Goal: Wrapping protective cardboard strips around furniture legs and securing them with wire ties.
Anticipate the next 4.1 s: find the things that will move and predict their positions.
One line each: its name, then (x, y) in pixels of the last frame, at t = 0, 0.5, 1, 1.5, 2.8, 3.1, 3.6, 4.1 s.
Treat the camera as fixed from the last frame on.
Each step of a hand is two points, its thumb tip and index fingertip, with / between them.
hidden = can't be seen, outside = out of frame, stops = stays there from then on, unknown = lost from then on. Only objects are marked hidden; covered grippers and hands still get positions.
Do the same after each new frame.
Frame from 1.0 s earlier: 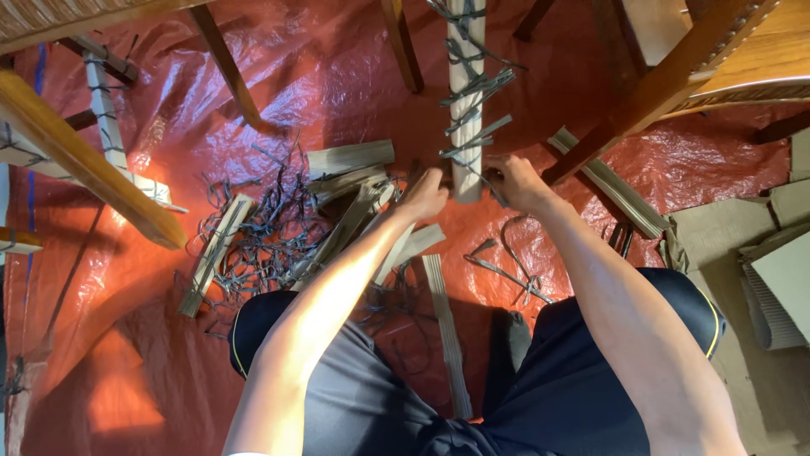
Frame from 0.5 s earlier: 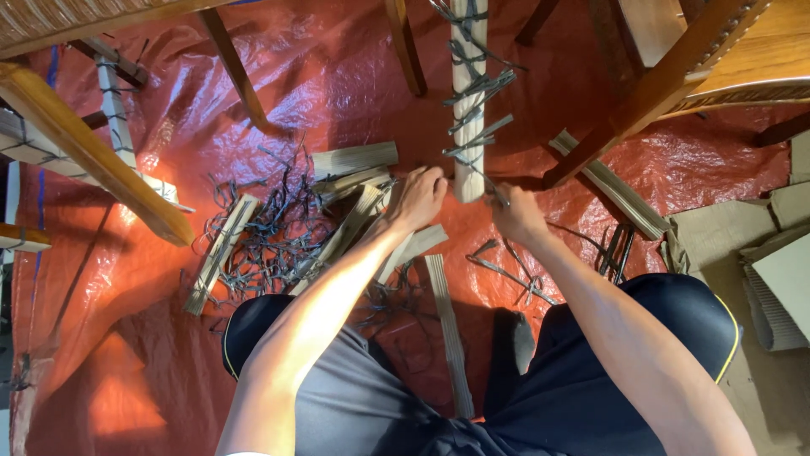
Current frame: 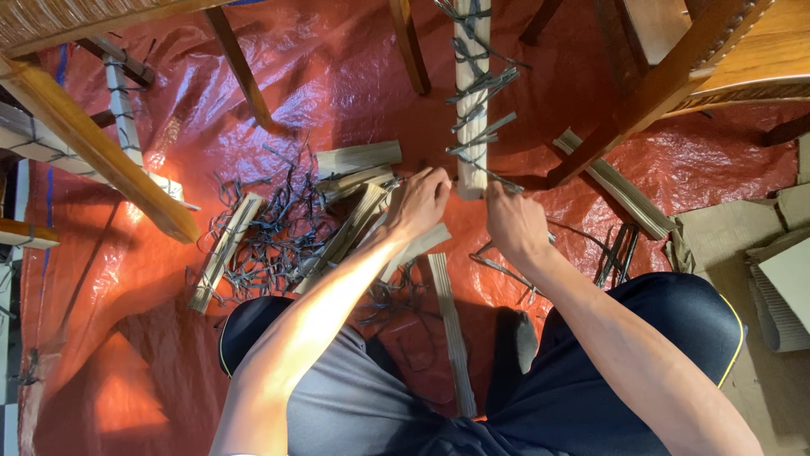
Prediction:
left hand: (445, 185)/(445, 193) (441, 178)/(442, 182) (445, 192)/(445, 197) (445, 197)/(449, 199) (459, 194)/(470, 186) (457, 205)/(466, 200) (458, 195)/(466, 197) (440, 172)/(446, 177)
right hand: (498, 200)/(498, 199) (517, 181)/(520, 187) (494, 206)/(486, 190) (499, 193)/(479, 178) (476, 206)/(467, 192) (488, 203)/(483, 192) (486, 204)/(487, 197) (507, 195)/(507, 195)

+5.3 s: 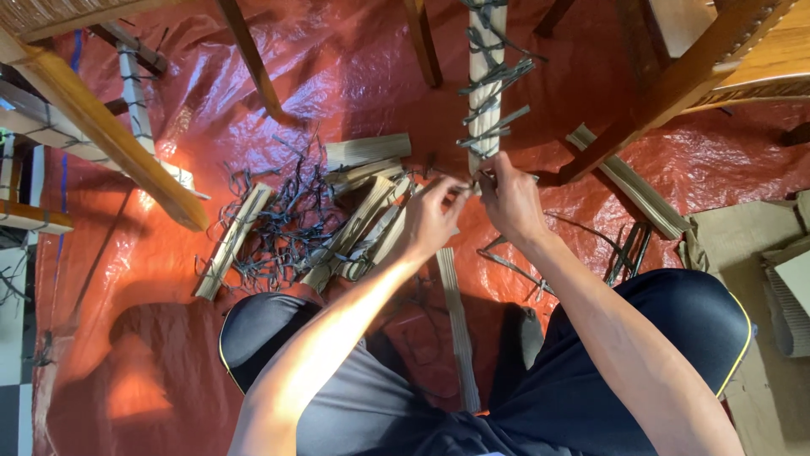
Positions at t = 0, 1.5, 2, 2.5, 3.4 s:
dark grey tie strip: (476, 181) (479, 179) (477, 175) (478, 178) (496, 168)
left hand: (464, 194)/(466, 190) (471, 178)/(476, 181) (460, 168)/(460, 170) (463, 167)/(461, 169) (421, 160)/(430, 161)
right hand: (486, 179)/(489, 166) (488, 185)/(491, 176) (496, 186)/(500, 180) (496, 192)/(503, 181) (469, 165)/(482, 140)

